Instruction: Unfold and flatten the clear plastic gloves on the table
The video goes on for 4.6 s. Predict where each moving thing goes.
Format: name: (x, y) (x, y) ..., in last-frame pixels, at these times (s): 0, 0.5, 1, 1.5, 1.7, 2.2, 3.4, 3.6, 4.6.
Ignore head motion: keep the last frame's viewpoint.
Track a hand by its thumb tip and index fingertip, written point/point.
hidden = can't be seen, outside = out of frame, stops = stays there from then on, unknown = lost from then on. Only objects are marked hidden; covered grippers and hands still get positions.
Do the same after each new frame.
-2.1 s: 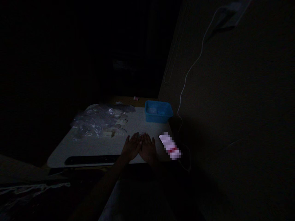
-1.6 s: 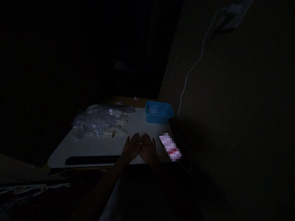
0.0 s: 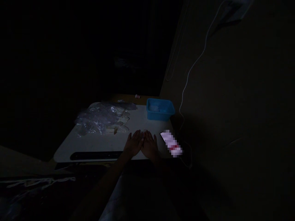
folded clear plastic glove: (143, 134) (143, 135) (143, 133) (143, 133) (143, 134) (141, 135) (143, 136) (143, 135) (141, 139)
left hand: (142, 140)/(143, 133) (143, 140)/(143, 133) (142, 140)/(144, 133) (141, 139)/(141, 131) (139, 139)/(140, 132) (137, 142)/(138, 133) (137, 140)/(140, 133) (137, 139)/(140, 133) (131, 134)/(134, 128)
right hand: (142, 142)/(143, 132) (142, 142)/(144, 133) (141, 142)/(143, 132) (141, 142)/(144, 132) (140, 143)/(144, 133) (140, 143)/(144, 132) (148, 143)/(143, 137) (148, 139)/(144, 135) (147, 134)/(143, 129)

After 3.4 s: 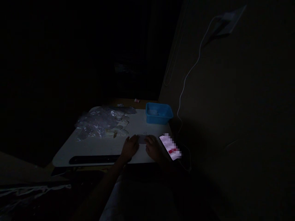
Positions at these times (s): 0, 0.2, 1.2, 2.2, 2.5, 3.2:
left hand: (136, 144)/(139, 137) (136, 143)/(139, 137) (130, 137)/(133, 132) (141, 144)/(143, 137) (139, 143)/(141, 137) (138, 143)/(138, 132)
right hand: (147, 146)/(142, 140) (147, 143)/(143, 138) (146, 137)/(142, 133) (139, 147)/(141, 135) (142, 145)/(143, 134) unknown

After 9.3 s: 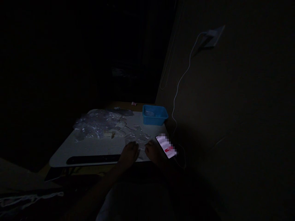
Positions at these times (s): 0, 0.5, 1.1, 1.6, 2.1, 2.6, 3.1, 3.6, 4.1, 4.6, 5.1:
left hand: (139, 151)/(140, 146) (135, 149)/(139, 143) (134, 150)/(134, 142) (138, 150)/(135, 141) unknown
right hand: (147, 149)/(144, 149) (141, 151)/(137, 152) (149, 144)/(146, 139) (139, 148)/(139, 141) (144, 138)/(146, 133) (142, 140)/(143, 133) (138, 147)/(140, 139) (137, 149)/(135, 142) (141, 135)/(141, 130) (138, 135)/(137, 130) (144, 141)/(142, 133)

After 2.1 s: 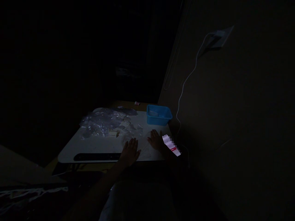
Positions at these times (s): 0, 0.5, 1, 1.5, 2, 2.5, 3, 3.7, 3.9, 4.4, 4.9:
right hand: (147, 138)/(150, 132) (145, 139)/(146, 133) (142, 146)/(143, 138) (141, 148)/(139, 141) (145, 135)/(145, 130) (141, 135)/(140, 129) (148, 140)/(145, 132) (146, 146)/(146, 139) (146, 146)/(146, 139) (146, 146)/(146, 139) (148, 149)/(148, 141)

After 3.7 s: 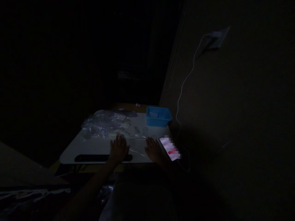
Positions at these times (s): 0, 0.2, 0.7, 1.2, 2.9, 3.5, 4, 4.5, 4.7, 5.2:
left hand: (128, 146)/(125, 138) (131, 146)/(130, 138) (124, 145)/(124, 140) (131, 143)/(131, 141) (134, 135)/(133, 134) (136, 143)/(138, 140) (138, 144)/(136, 137) (141, 139)/(140, 133) (142, 140)/(142, 135) (141, 132)/(140, 128)

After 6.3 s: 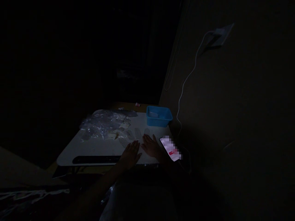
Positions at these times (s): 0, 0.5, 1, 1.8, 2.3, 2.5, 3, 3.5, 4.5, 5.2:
left hand: (141, 154)/(140, 144) (141, 154)/(141, 144) (141, 156)/(140, 146) (141, 156)/(140, 146) (141, 155)/(140, 144) (140, 149)/(139, 140) (139, 150)/(139, 141) (138, 149)/(139, 142) (138, 148)/(141, 144) (136, 145)/(138, 141)
right hand: (142, 146)/(142, 138) (144, 139)/(142, 133) (138, 135)/(138, 129) (136, 137)/(134, 131) (149, 133)/(146, 132) unknown

